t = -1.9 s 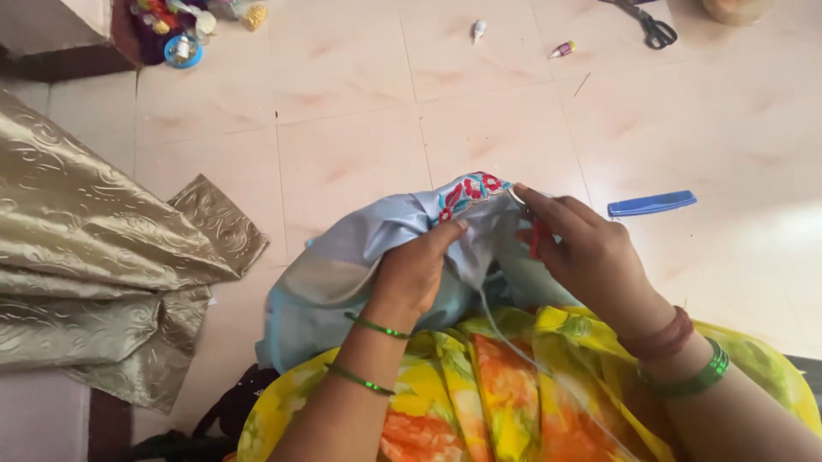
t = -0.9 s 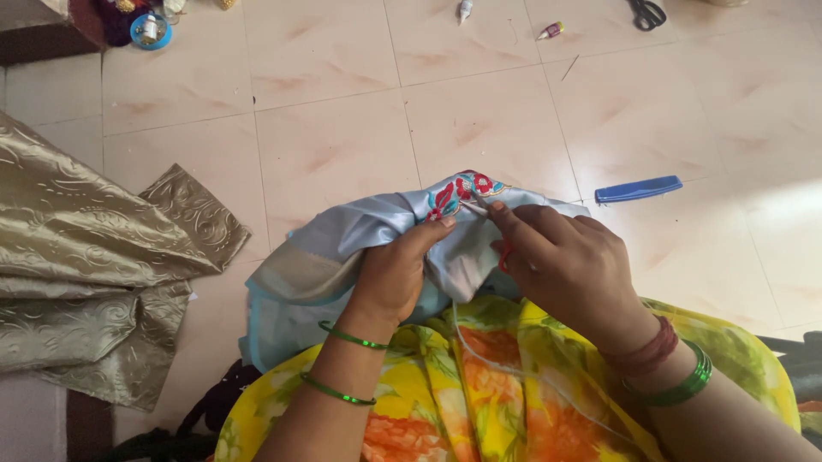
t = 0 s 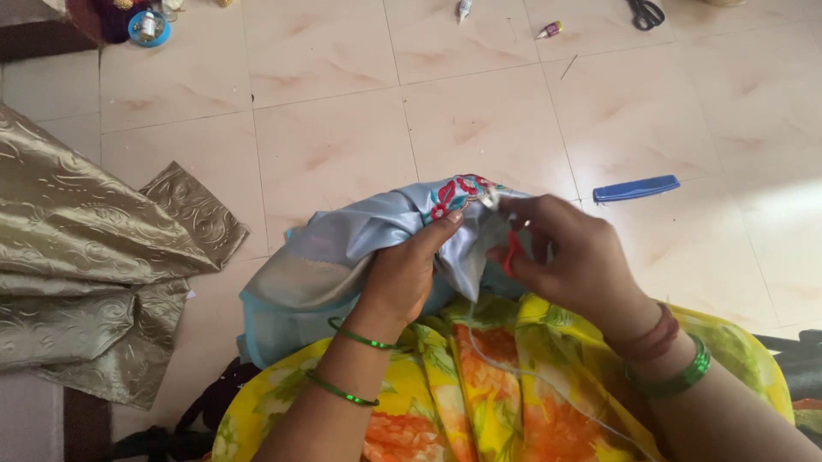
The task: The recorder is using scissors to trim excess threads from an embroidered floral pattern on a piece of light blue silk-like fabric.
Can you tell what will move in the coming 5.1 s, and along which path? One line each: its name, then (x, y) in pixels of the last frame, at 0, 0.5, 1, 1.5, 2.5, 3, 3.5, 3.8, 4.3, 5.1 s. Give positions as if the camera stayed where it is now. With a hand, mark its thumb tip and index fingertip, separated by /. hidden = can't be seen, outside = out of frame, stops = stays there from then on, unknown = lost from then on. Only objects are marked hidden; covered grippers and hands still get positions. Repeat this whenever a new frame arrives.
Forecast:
small red-handled scissors: (510, 228) (494, 230) (504, 226) (492, 230) (490, 237) (507, 231) (512, 229) (500, 232) (498, 236) (506, 227)
left hand: (453, 216)/(462, 203) (458, 219)/(468, 208) (444, 217)/(458, 209) (452, 222)/(460, 208) (451, 221)/(459, 210) (446, 224)/(451, 215) (447, 227)/(454, 215) (449, 227)/(455, 218) (453, 225)/(459, 214) (463, 227)/(468, 216)
right hand: (501, 244)/(513, 199) (487, 257)/(487, 214) (498, 244)/(501, 200) (487, 256)/(484, 213) (496, 257)/(483, 221) (512, 243)/(509, 201) (509, 253)/(502, 209) (498, 261)/(497, 223) (492, 266)/(497, 223) (503, 257)/(508, 215)

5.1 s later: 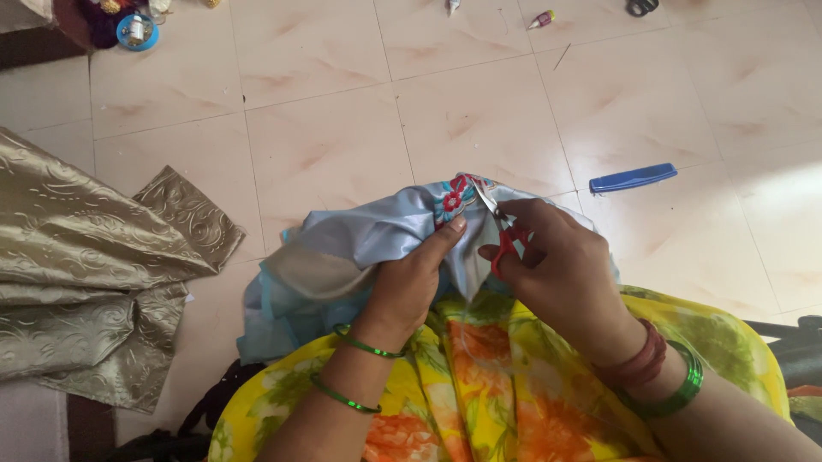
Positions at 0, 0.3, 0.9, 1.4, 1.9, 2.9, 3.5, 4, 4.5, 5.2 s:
small red-handled scissors: (501, 222) (512, 226) (497, 233) (497, 231) (505, 236) (501, 234) (533, 198) (548, 186) (507, 225) (510, 221)
left hand: (458, 224)/(463, 212) (447, 224)/(457, 215) (451, 231)/(463, 222) (445, 229)/(460, 219) (446, 229)/(455, 219) (446, 238)/(450, 231) (444, 236)/(450, 220) (446, 247)/(453, 229) (457, 225)/(453, 210) (450, 225)/(445, 222)
right hand: (499, 253)/(503, 210) (498, 256)/(512, 215) (489, 264)/(494, 222) (496, 253)/(501, 221) (497, 268)/(507, 235) (491, 267)/(497, 227) (522, 228)/(534, 202) (531, 212)/(552, 186) (516, 250)/(505, 212) (521, 249)/(510, 215)

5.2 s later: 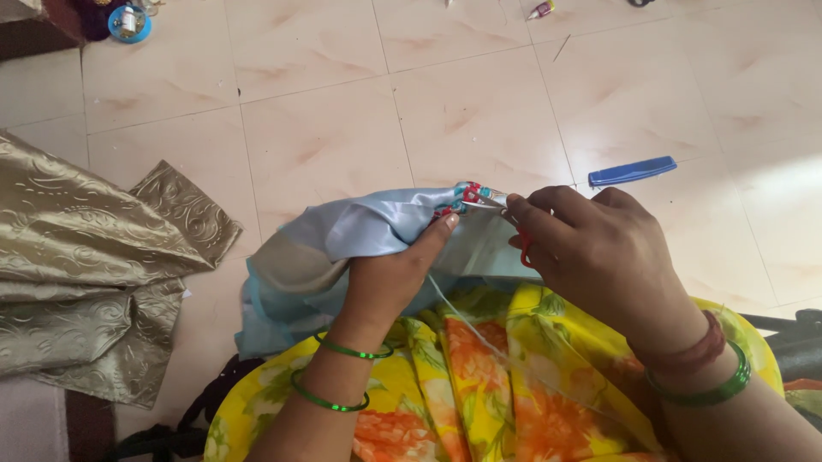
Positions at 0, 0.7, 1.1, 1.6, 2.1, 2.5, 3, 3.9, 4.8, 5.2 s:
light blue embroidered fabric: (393, 236) (392, 236) (394, 237) (391, 248) (394, 253) (404, 240) (399, 235) stops
small red-handled scissors: (511, 218) (507, 223) (506, 228) (515, 217) (522, 215) (554, 214) (511, 239) (514, 230) (509, 232) (511, 236)
left hand: (451, 222)/(445, 220) (450, 221)/(449, 206) (456, 225)/(454, 212) (478, 243)/(482, 227) (487, 255)/(486, 247) (461, 238)/(459, 225) (452, 232)/(452, 220) stops
right hand: (522, 246)/(511, 212) (517, 245)/(509, 207) (511, 254)/(502, 215) (501, 241)/(515, 203) (508, 247)/(527, 201) (541, 222)/(557, 175) (518, 259)/(499, 220) (517, 253)/(507, 218) (520, 247)/(500, 219) (517, 254)/(504, 220)

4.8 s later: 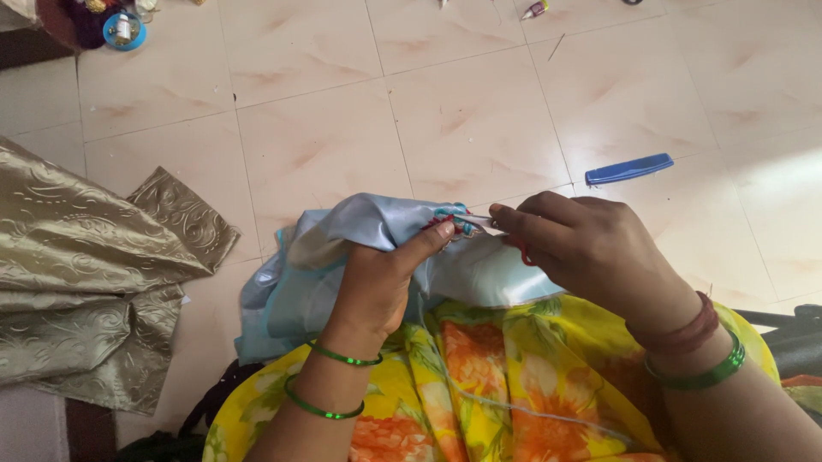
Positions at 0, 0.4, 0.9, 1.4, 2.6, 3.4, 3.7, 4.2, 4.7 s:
light blue embroidered fabric: (390, 236) (392, 236) (393, 235) (395, 236) (419, 252) (392, 234) (393, 233) (402, 235) (398, 245)
small red-handled scissors: (503, 230) (505, 234) (498, 230) (564, 168) (552, 208) (529, 226) (507, 221) (501, 223) (580, 174)
left hand: (444, 231)/(444, 221) (443, 230)/(443, 218) (446, 234)/(445, 222) (440, 231)/(441, 221) (384, 231)/(420, 215) (445, 218)/(434, 192) (451, 223)/(437, 211) (447, 225)/(440, 218) (453, 230)/(446, 234)
right hand: (515, 244)/(494, 217) (511, 251)/(498, 218) (514, 247)/(490, 218) (541, 197)/(549, 166) (531, 251)/(514, 197) (505, 217)/(543, 182) (511, 234)/(508, 204) (511, 242)/(492, 202) (554, 185)/(588, 167)

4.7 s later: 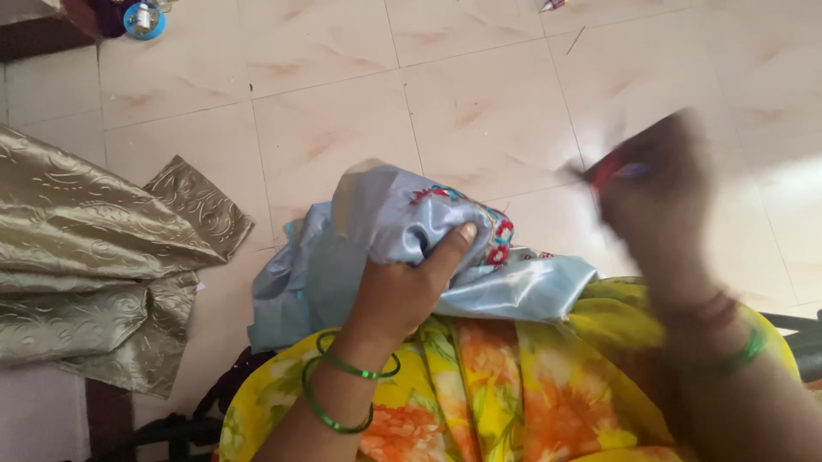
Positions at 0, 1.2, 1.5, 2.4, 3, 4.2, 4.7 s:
small red-handled scissors: (597, 175) (513, 233) (563, 214) (518, 246) (525, 251) (550, 218) (587, 201)
left hand: (465, 229)/(458, 233) (454, 223)/(446, 206) (451, 223)/(444, 208) (460, 224)/(455, 221) (458, 224)/(452, 215) (464, 232)/(459, 222) (458, 239)/(458, 231)
right hand: (569, 185)/(605, 167) (515, 256)/(543, 245) (535, 233)/(570, 212) (502, 273)/(537, 245) (511, 287)/(545, 249) (523, 254)/(562, 228) (551, 221)/(578, 198)

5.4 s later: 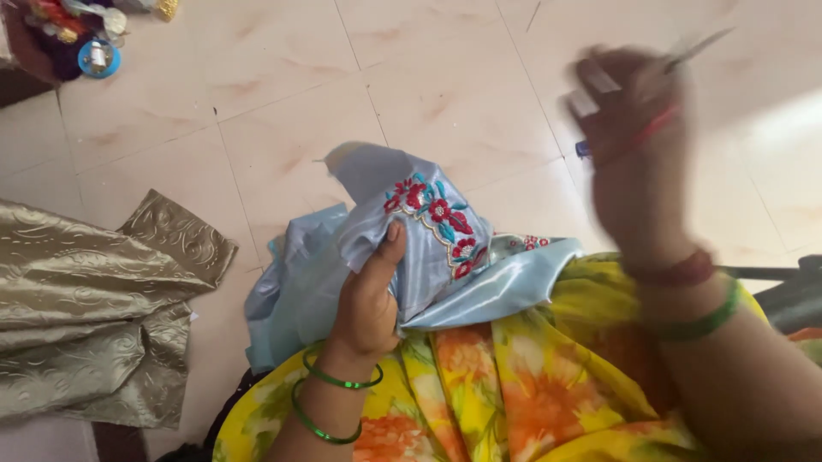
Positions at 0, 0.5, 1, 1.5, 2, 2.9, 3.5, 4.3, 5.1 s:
light blue embroidered fabric: (414, 262) (398, 265) (528, 286) (525, 317) (492, 300) (500, 284) (485, 278) (494, 281) (486, 285)
small red-handled scissors: (661, 90) (494, 261) (647, 292) outside (586, 312) (613, 290) (659, 317) (676, 296) (646, 274)
left hand: (400, 260)/(408, 225) (328, 221)/(381, 185) (388, 198)/(435, 169) (524, 266)/(547, 263) (594, 322)/(594, 306) (574, 277)/(587, 273) (530, 279)/(546, 282) (584, 292)/(582, 283) (586, 309)/(581, 287)
right hand: (606, 95)/(598, 70) (488, 272)/(466, 234) outside outside (588, 328)/(608, 246) (623, 296)/(617, 227) (676, 347)/(673, 312) (698, 329)/(681, 291) (676, 290)/(638, 268)

